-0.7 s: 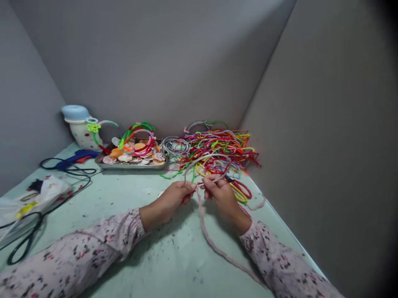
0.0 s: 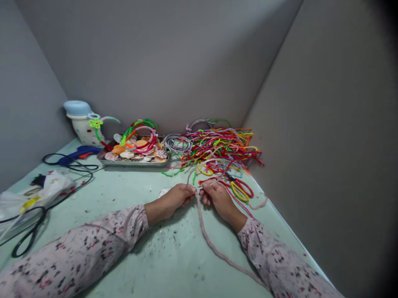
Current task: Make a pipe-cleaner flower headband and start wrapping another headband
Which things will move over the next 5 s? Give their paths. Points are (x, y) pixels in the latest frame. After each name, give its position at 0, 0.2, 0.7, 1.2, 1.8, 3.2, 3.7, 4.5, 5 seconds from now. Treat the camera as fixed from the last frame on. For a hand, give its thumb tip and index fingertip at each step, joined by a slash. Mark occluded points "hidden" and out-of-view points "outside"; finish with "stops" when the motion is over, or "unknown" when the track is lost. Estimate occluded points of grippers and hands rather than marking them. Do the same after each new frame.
plain gray headband: (211, 160) (212, 160) (214, 161) (214, 161) (216, 181) (215, 175) (215, 176) (217, 180) (218, 182)
long pale pink pipe cleaner: (213, 249) (213, 250) (213, 248) (213, 249) (214, 245) (214, 244) (219, 245) (233, 237) (259, 223)
left hand: (197, 192)/(195, 199) (198, 191)/(194, 199) (197, 187)/(193, 195) (196, 188)/(193, 197) (196, 193)/(197, 191) stops

